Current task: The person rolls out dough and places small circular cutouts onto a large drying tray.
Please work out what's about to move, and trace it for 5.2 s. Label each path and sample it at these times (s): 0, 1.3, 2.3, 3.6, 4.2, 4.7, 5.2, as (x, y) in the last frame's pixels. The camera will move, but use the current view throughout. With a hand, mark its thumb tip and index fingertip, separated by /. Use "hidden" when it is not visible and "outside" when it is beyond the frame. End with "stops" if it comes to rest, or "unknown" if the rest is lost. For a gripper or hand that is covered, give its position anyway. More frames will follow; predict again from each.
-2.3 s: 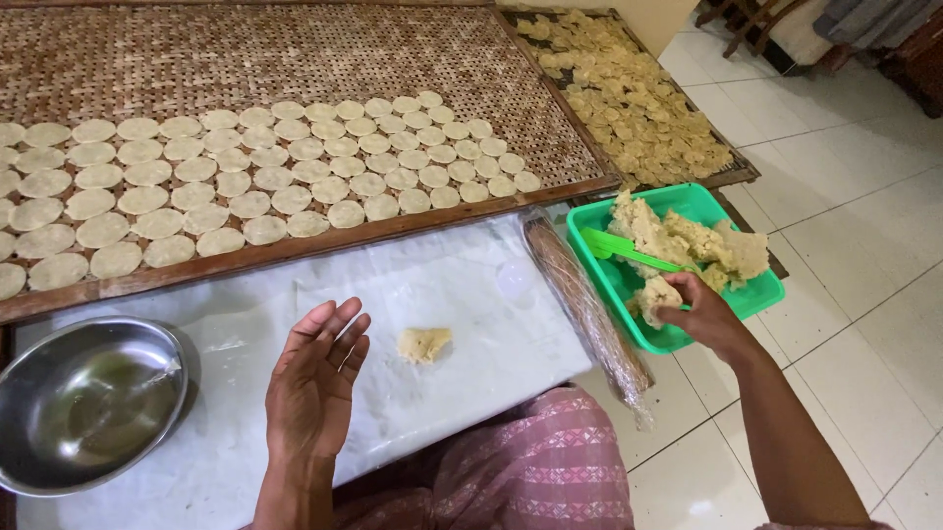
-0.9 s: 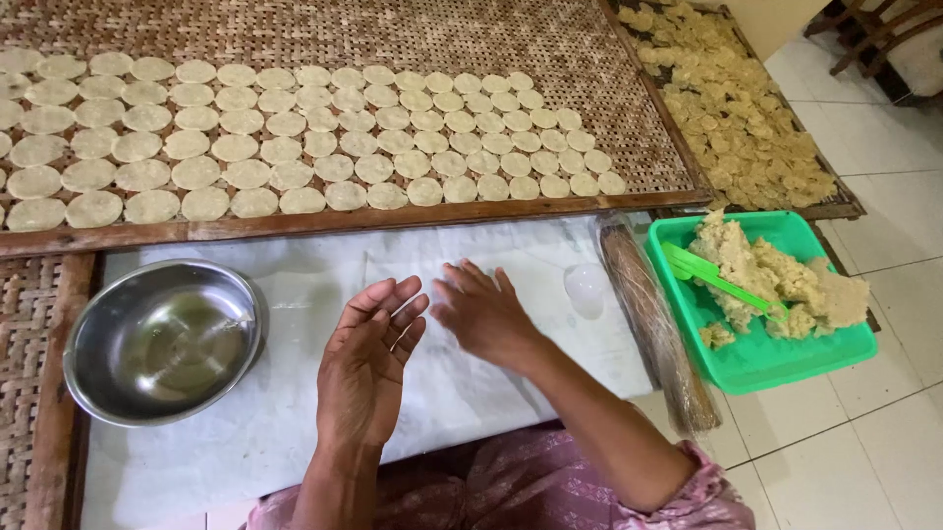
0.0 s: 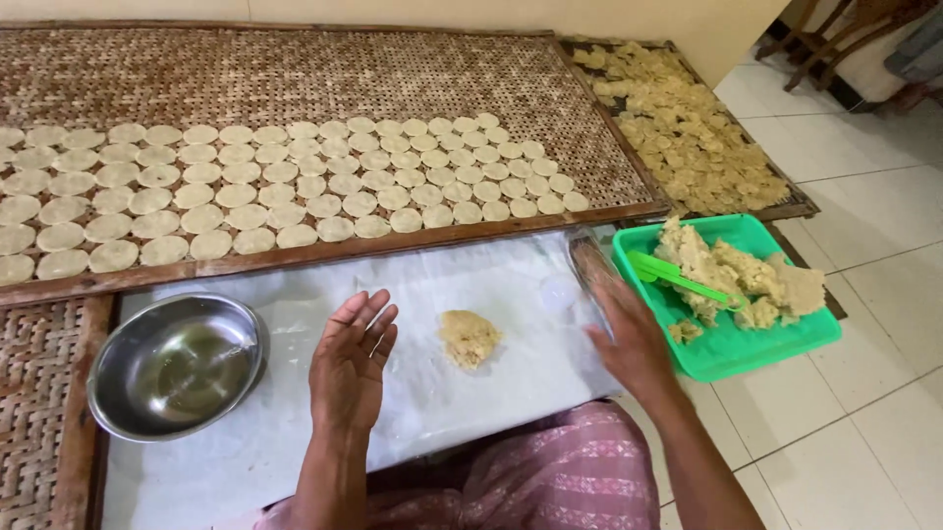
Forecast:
plastic-wrapped wooden rolling pin: (597, 280) (443, 345) (441, 356) (452, 410) (445, 344) (431, 339) (431, 323)
left hand: (355, 322)/(363, 297) (400, 311)/(390, 281) (397, 316)/(379, 272) (418, 421)/(383, 375) (387, 363)/(385, 315) (404, 315)/(375, 268) (398, 278)/(387, 228)
right hand: (588, 329)/(598, 285) (485, 316)/(475, 281) (485, 302)/(475, 282) (493, 394)/(497, 339) (492, 380)/(484, 322) (465, 336)/(463, 292) (460, 300)/(457, 264)

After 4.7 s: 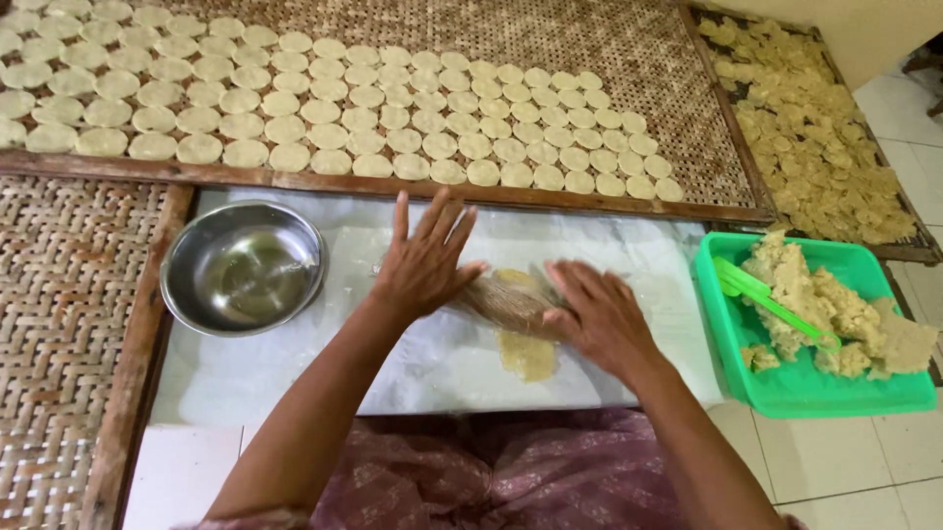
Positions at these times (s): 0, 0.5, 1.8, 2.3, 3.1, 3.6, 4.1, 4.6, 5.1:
plastic-wrapped wooden rolling pin: (505, 305) (505, 285) (501, 355) (501, 379) (515, 298) (519, 314) (521, 321) (521, 339) (524, 363)
left hand: (487, 275)/(468, 219) (488, 235)/(489, 181) (459, 343)/(437, 291) (434, 401)/(434, 336) (474, 330)/(452, 279) (473, 285)/(451, 239) (460, 297)/(453, 255) (464, 325)/(446, 291) (473, 359)/(453, 314)
right hand: (546, 312)/(552, 267) (547, 273)/(550, 234) (538, 355)/(554, 301) (555, 412)/(571, 344) (586, 276)/(575, 270) (576, 261)/(558, 262) (569, 270)/(561, 246) (591, 299)/(576, 269) (609, 334)/(603, 299)

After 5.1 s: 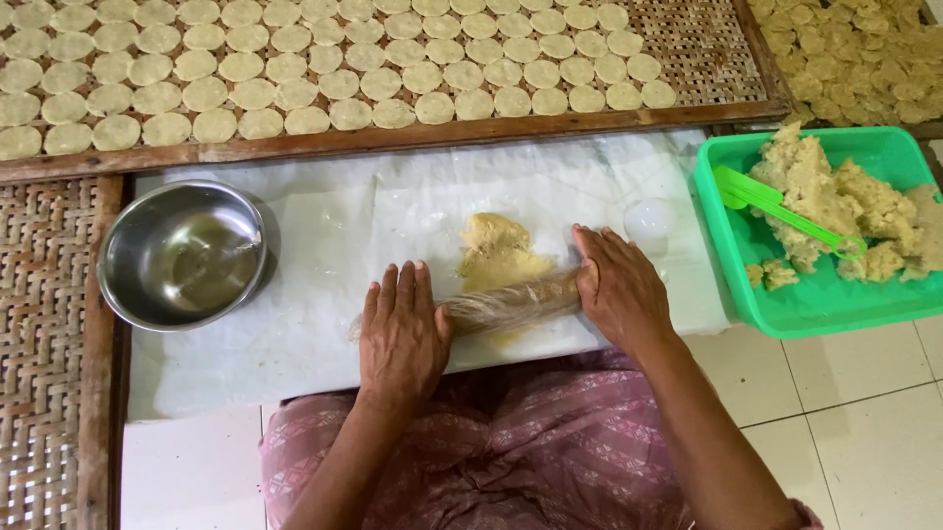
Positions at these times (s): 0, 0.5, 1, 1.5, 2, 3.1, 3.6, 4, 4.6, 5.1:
plastic-wrapped wooden rolling pin: (498, 306) (497, 290) (499, 257) (505, 284) (506, 269) (496, 266) (497, 285) (488, 273) (494, 307) (489, 328)
left hand: (441, 309)/(415, 264) (439, 280)/(417, 228) (433, 216)/(422, 157) (445, 276)/(415, 213) (392, 276)/(359, 265) (365, 253)/(346, 230) (382, 291)/(341, 241) (386, 241)/(343, 188) (438, 291)/(412, 250) (433, 361)/(416, 305)
right hand: (589, 264)/(581, 227) (579, 251)/(578, 213) (557, 212)/(555, 177) (570, 267)/(585, 217) (642, 280)/(659, 258) (628, 240)/(619, 224) (623, 278)/(627, 252) (588, 224)/(593, 188) (553, 276)/(554, 235) (552, 353)/(545, 288)

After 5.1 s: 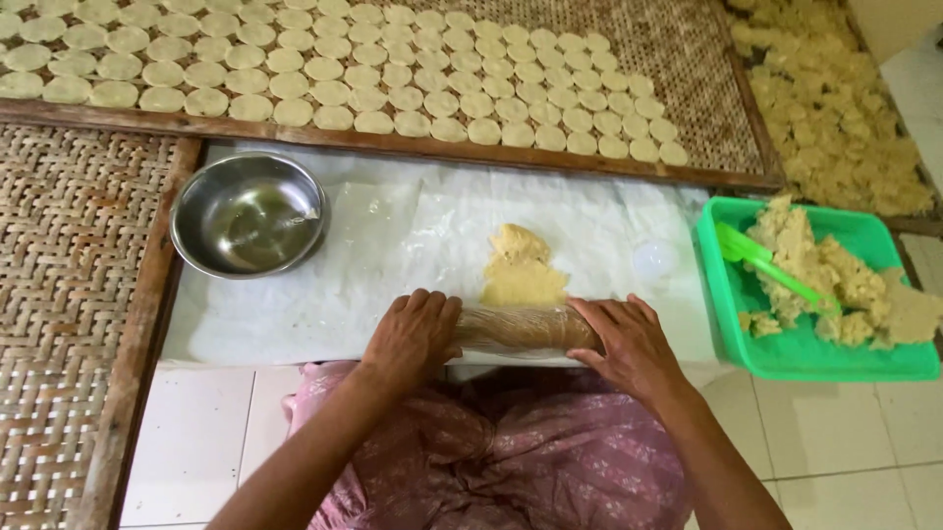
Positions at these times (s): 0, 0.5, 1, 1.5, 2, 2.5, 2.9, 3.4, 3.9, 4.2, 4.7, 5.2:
plastic-wrapped wooden rolling pin: (516, 327) (522, 239) (511, 251) (510, 247) (508, 255) (503, 263) (499, 271) (494, 290) (494, 318) (518, 265) (528, 248) (532, 256)
left hand: (459, 352)/(451, 297) (461, 249)/(463, 208) (487, 250)/(465, 193) (495, 201)/(495, 149) (486, 217)/(488, 166) (478, 230)/(480, 180) (472, 242)/(467, 194) (463, 274)/(449, 232) (451, 343)/(448, 278) (466, 298)/(458, 246) (511, 256)/(480, 196) (506, 242)/(484, 196)
right hand: (571, 357)/(571, 297) (563, 278)/(572, 226) (551, 273)/(558, 240) (549, 234)/(551, 203) (542, 244)/(548, 210) (537, 257)/(550, 215) (531, 270)/(546, 223) (527, 294)/(540, 248) (534, 341)/(538, 284) (570, 280)/(548, 231) (555, 243)/(556, 200) (538, 208)/(538, 173)

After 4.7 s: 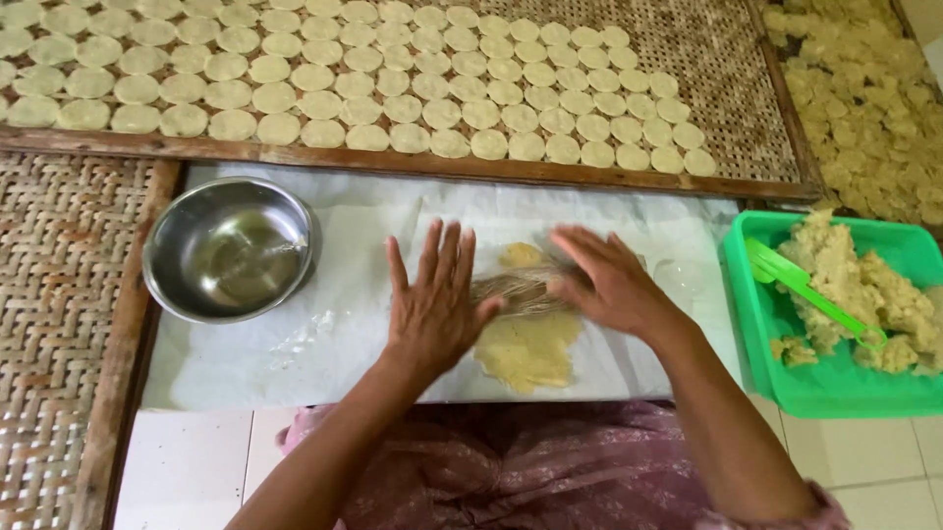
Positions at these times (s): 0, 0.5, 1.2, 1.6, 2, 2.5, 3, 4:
plastic-wrapped wooden rolling pin: (522, 290) (527, 296) (530, 322) (536, 335) (543, 344) (549, 374) (543, 344) (502, 334)
left hand: (502, 300)/(467, 232) (497, 282)/(472, 228) (511, 320)/(478, 278) (525, 341)/(490, 294) (529, 359)/(498, 305) (530, 418)/(515, 353) (491, 359)/(514, 296) (415, 375)/(419, 302)
right hand: (552, 284)/(553, 233) (533, 241)/(534, 199) (571, 272)/(555, 233) (595, 293)/(586, 251) (607, 310)/(604, 270) (616, 367)/(634, 317) (606, 389)/(615, 321) (559, 408)/(557, 388)

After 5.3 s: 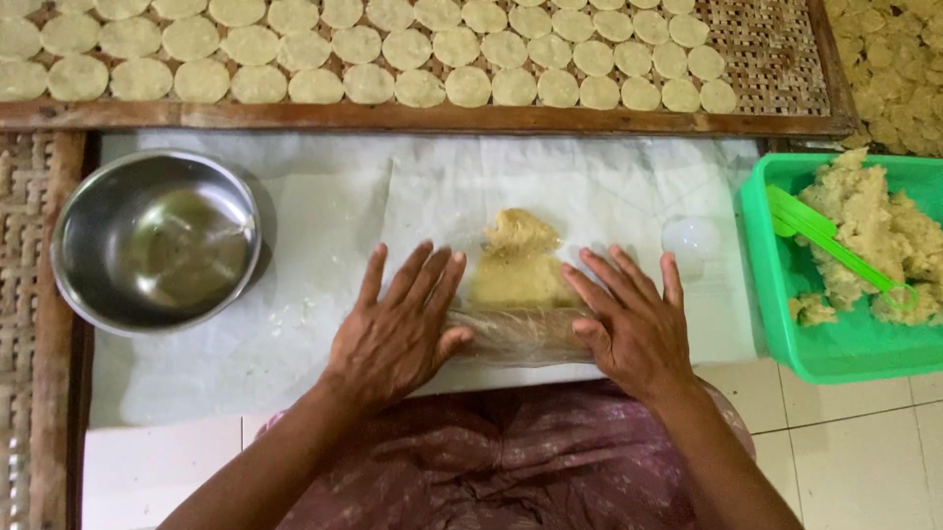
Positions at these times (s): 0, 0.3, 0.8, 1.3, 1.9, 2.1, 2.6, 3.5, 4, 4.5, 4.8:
plastic-wrapped wooden rolling pin: (516, 336) (514, 293) (516, 333) (506, 369) (532, 340) (527, 329) (523, 271) (525, 253) (518, 317) (509, 342) (505, 307)
left hand: (469, 334)/(455, 256) (456, 247)/(449, 176) (459, 324)/(435, 260) (406, 371)/(436, 319) (466, 355)/(468, 293) (490, 342)/(464, 262) (466, 241)/(461, 171) (457, 186)/(465, 102) (473, 349)/(465, 285) (472, 371)/(447, 296) (461, 306)/(449, 232)
right hand: (576, 326)/(568, 269) (573, 252)/(565, 206) (587, 307)/(588, 262) (562, 397)/(572, 337) (578, 376)/(603, 313) (574, 338)/(599, 301) (595, 230)/(595, 236) (589, 188)/(586, 165) (552, 348)/(550, 278) (535, 361)/(552, 306) (553, 280)/(554, 275)

